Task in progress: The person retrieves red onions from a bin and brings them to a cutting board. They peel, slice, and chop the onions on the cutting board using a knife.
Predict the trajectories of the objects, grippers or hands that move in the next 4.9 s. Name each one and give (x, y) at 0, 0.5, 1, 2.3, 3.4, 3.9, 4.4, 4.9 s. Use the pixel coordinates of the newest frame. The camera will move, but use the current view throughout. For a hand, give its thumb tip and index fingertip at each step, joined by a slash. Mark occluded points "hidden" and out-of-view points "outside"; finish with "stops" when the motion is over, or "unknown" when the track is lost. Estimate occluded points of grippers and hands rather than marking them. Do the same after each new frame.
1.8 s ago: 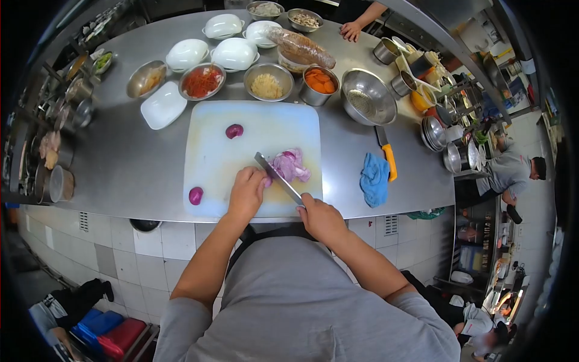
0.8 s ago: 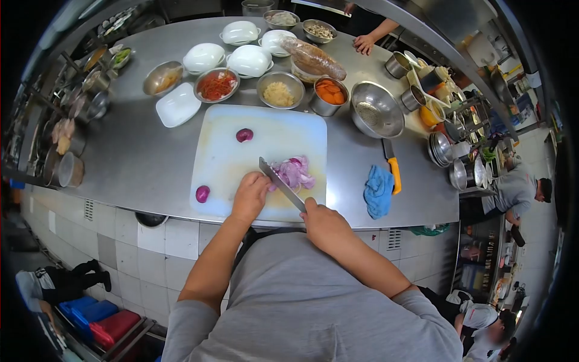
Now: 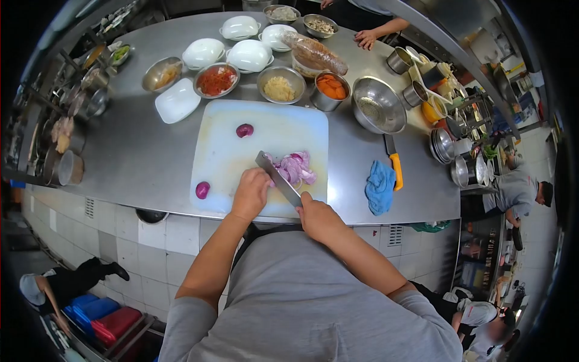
steel cleaver: (280, 180) (282, 180) (285, 184) (281, 196) (286, 176) (283, 179) stops
red onion half: (203, 189) (203, 189) (203, 189) (200, 184) (276, 183) stops
left hand: (269, 181)/(269, 176) (270, 187)/(262, 171) (269, 186)/(271, 180) (216, 188)/(212, 176) (271, 179)/(274, 173) (271, 181)/(272, 176) (268, 181)/(270, 179) (268, 183)/(269, 180)
right hand: (299, 206)/(307, 203) (302, 206)/(308, 200) (306, 211)/(313, 207) (305, 217)/(311, 212) (307, 208)/(312, 204) stops

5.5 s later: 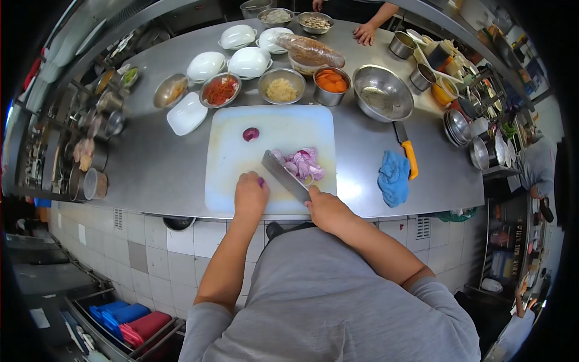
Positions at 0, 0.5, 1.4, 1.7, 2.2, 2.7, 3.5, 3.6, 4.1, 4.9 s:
steel cleaver: (287, 177) (282, 179) (284, 182) (284, 183) (287, 186) (298, 181) (289, 175) (289, 176) (281, 179) (278, 183)
red onion half: (261, 182) (276, 182) (275, 181) (275, 181) (272, 183) hidden hidden hidden hidden hidden
red onion half: (251, 134) (251, 134) (251, 134) (251, 134) (251, 134) (250, 134) (276, 183) stops
left hand: (266, 184)/(263, 172) (271, 182)/(272, 177) (271, 183)/(272, 178) (271, 184)/(272, 179) (270, 182)/(270, 179) (252, 136)/(248, 128) (277, 184)/(274, 175) (277, 183)/(276, 176) (271, 185)/(273, 181) (268, 184)/(268, 180)
right hand: (308, 201)/(314, 196) (305, 205)/(313, 201) (312, 208)/(316, 204) (310, 207)/(317, 203) (311, 207)/(317, 204) (326, 206)/(334, 200) (318, 207)/(319, 200) (321, 210)/(321, 202) (309, 205)/(314, 200) (303, 205)/(311, 196)

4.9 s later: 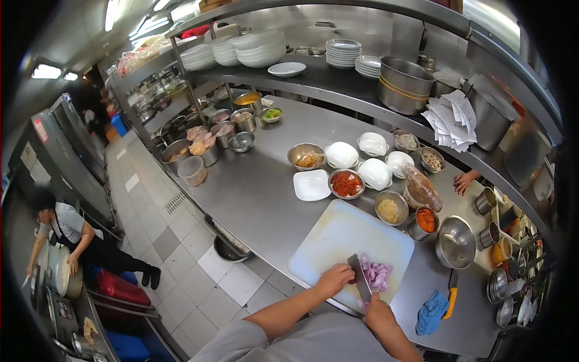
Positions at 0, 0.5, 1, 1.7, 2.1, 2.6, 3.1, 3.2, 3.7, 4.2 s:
steel cleaver: (360, 279) (358, 277) (359, 279) (359, 280) (358, 280) (356, 278) (359, 282) (359, 284) (350, 271) (392, 260)
left hand: (351, 276)/(353, 273) (350, 280)/(353, 275) (347, 276)/(346, 269) (350, 278)/(352, 278) (348, 278)/(349, 277) (346, 279)/(348, 277) (345, 279)/(348, 277) (345, 279)/(348, 277) (346, 280)/(348, 277) (364, 306)/(372, 298)
right hand: (369, 302)/(376, 299) (365, 301)/(372, 298) (365, 304)/(373, 298) (366, 306)/(372, 305) (365, 304)/(372, 303) (362, 302)/(369, 302) (367, 306)/(375, 306) (367, 309)/(375, 308) (357, 295)/(364, 293) (393, 289)/(400, 288)

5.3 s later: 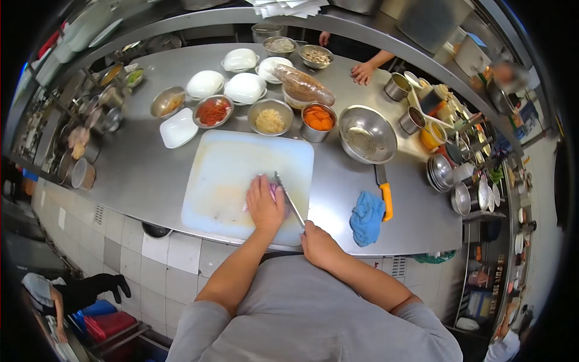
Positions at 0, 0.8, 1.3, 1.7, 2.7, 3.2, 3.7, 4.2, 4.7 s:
steel cleaver: (289, 197) (295, 203) (299, 198) (295, 199) (298, 192) (291, 191) (289, 193) (286, 190) (281, 181)
pile of sliced red onion: (273, 194) (267, 198) (271, 207) (273, 208) (269, 188) (265, 186) (243, 191) (259, 187) (240, 188)
left hand: (282, 189)/(264, 174) (275, 208)/(275, 187) (271, 176)/(265, 177) (272, 187)/(264, 177) (267, 203)/(264, 169) (277, 201)/(264, 165) (285, 204)/(273, 174) (262, 176)/(262, 167) (268, 178)/(265, 173)
right hand: (303, 233)/(309, 228) (311, 231)/(314, 227) (319, 228)/(322, 225) (314, 224)/(314, 225) (310, 224)/(314, 218) (304, 221)/(310, 216) (306, 220)/(303, 222) (306, 218)/(305, 219) (299, 209)/(300, 211)

